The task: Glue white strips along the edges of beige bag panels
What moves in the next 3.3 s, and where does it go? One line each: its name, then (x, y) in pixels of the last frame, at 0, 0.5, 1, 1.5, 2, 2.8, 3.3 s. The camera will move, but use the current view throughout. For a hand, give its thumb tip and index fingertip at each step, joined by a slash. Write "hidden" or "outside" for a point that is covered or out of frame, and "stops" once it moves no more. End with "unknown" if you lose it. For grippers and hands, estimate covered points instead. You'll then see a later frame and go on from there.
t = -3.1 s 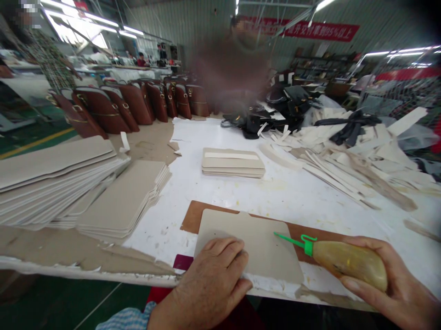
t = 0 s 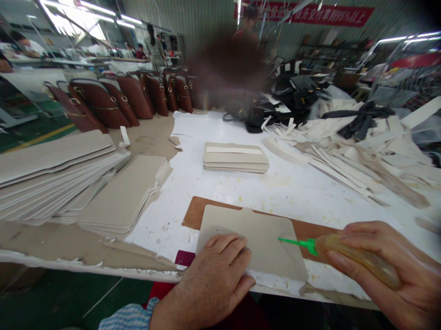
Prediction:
yellow glue bottle with green nozzle: (351, 257) (323, 248) (297, 240) (263, 231) (266, 230) (282, 230) (277, 233)
left hand: (255, 280)/(252, 258) (256, 279)/(253, 257) (199, 245)/(205, 244) (202, 247)/(209, 247) (202, 248)/(209, 247) (197, 246)/(207, 241) (199, 246)/(207, 243)

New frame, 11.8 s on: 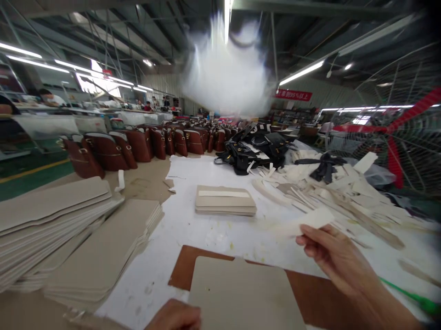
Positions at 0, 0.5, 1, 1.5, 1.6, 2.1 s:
white strip: (302, 223) (279, 258) (249, 305) (244, 296) stops

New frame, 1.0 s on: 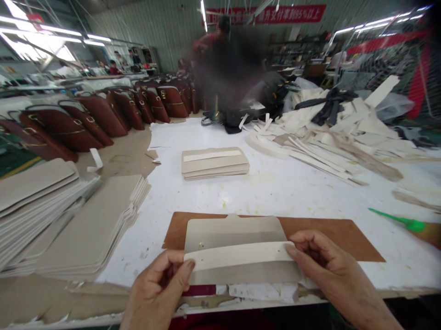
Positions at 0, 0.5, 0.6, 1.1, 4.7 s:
white strip: (238, 254) (235, 247) (235, 246) (234, 246) (240, 247)
left hand: (195, 258)/(190, 280) (195, 249)/(191, 257) (195, 248)/(190, 256) (196, 247)/(191, 257) (244, 320)/(222, 247)
right hand: (289, 245)/(292, 251) (279, 238)/(284, 245) (279, 238)/(283, 245) (279, 238)/(283, 246) (296, 277)/(262, 250)

